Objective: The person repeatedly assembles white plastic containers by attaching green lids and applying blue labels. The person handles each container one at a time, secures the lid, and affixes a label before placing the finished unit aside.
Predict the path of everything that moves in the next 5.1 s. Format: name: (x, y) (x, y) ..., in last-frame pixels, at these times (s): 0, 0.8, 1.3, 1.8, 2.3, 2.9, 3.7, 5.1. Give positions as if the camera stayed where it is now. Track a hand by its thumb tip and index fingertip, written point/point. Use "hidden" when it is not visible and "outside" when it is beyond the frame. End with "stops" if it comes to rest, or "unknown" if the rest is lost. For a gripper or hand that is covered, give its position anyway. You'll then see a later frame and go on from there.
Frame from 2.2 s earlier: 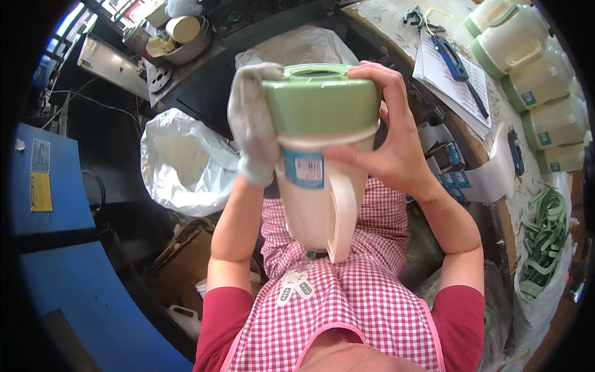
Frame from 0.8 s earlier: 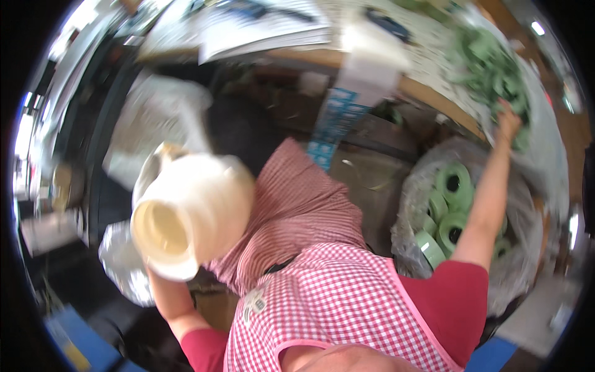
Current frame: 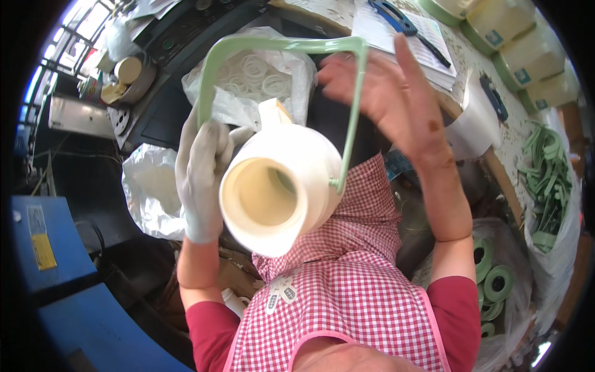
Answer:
white plastic jug: (282, 181) (359, 182) (306, 167) (524, 61) hidden hidden (498, 37) (498, 37)
round green screw lid: hidden hidden hidden (468, 66) hidden hidden (476, 49) (476, 49)
green carrying handle: (288, 44) (297, 74) outside hidden hidden hidden hidden hidden
white plastic jug: hidden hidden hidden hidden hidden (160, 242) (283, 131) (286, 130)
blue barcode label: hidden hidden hidden hidden hidden hidden (435, 177) (313, 164)
strip of blue labels: (451, 144) (451, 144) (451, 144) (451, 144) (451, 144) (448, 154) (441, 175) (435, 151)
left hand: (206, 126)/(218, 100) (247, 120)/(274, 99) (165, 149)/(178, 100) (151, 229)/(154, 223) (228, 287)/(225, 285) (214, 251)/(209, 242) (331, 188)/(328, 175) (344, 180)/(342, 161)
right hand: (385, 44)/(336, 45) (365, 85)/(339, 73) (341, 80)/(304, 68) (563, 76)/(559, 68) (495, 106)/(502, 117) (440, 159)/(456, 150) (434, 191)/(437, 186) (310, 149)/(324, 116)

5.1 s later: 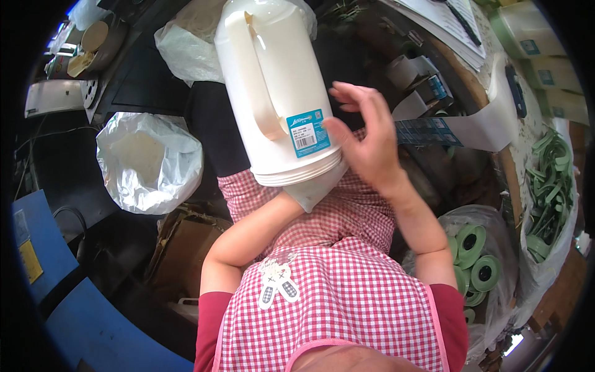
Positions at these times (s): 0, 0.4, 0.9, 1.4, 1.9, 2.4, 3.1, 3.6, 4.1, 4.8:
white plastic jug: (277, 88) (278, 124) (257, 112) (287, 128) (292, 126) (290, 130) (284, 123) (327, 182) (346, 194) (83, 198)
small black stamp: hidden hidden hidden (450, 19) (454, 11) (326, 94) (467, 16) hidden hidden hidden
thin white plastic stick: hidden hidden outside (250, 12) (252, 5) (247, 7) outside outside outside hidden
left hand: (342, 150)/(342, 129) (124, 274)/(119, 214) outside (245, 21)/(246, 25) (228, 50)/(227, 39) (259, 100)/(237, 63) (269, 6)/(244, 16) outside (349, 9)/(353, 8) (94, 230)/(58, 199)
right hand: (307, 116)/(327, 75) (354, 78)/(315, 73) (449, 4)/(454, 4) (443, 13)/(447, 18) outside/(436, 13) (302, 96)/(323, 96) (445, 7)/(464, 7) outside outside (251, 7)/outside

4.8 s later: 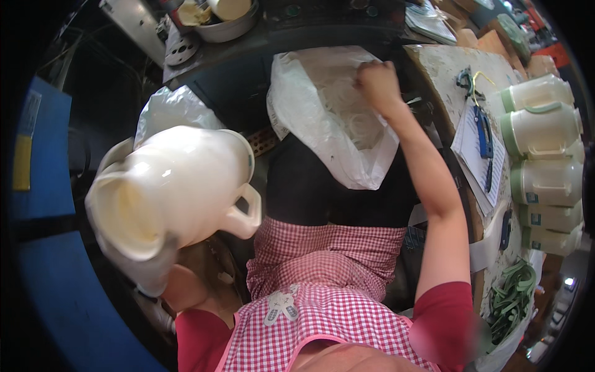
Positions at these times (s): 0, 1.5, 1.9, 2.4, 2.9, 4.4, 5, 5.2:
white plastic jug: (177, 186) (288, 209) (291, 215) (140, 174) (266, 17) hidden hidden hidden
white plastic jug: hidden hidden hidden hidden (543, 113) (319, 132) (348, 184) (379, 243)
round green screw lid: hidden hidden hidden hidden hidden hidden (468, 324) (481, 200)
translucent sealing ring: hidden (326, 234) (306, 227) hidden hidden hidden hidden hidden
left hand: (186, 234)/(122, 152) (327, 236)/(327, 187) (323, 242)/(325, 198) (93, 256)/(38, 199) (174, 175)/(257, 113) (306, 96)/(314, 92) (351, 96)/(358, 85) (372, 131)/(386, 117)
right hand: (358, 87)/(363, 82) (354, 250)/(332, 243) (323, 248)/(311, 232) unknown

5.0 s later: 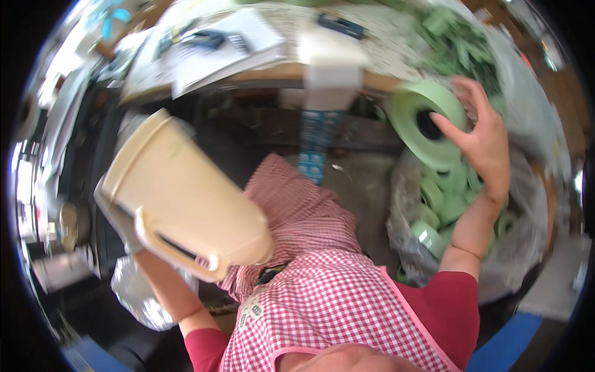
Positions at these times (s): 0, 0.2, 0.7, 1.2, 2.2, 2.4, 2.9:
white plastic jug: (186, 200) (196, 218) (151, 217) (151, 232) (195, 209) (189, 205) (191, 201)
round green screw lid: (428, 123) (129, 141) (111, 169) (135, 188) (144, 156) (142, 149) (144, 142)
left hand: (114, 185)/(113, 174) (107, 203)/(112, 180) (90, 243)/(86, 191) (179, 255)/(115, 213) (109, 174)/(127, 161) (108, 170)/(131, 149) (106, 163)/(129, 143)
right hand: (445, 130)/(457, 98) (188, 130)/(153, 72) (144, 99)/(119, 127) (174, 215)/(129, 163) (154, 175)/(142, 136) (149, 168)/(137, 128) (152, 161)/(141, 125)

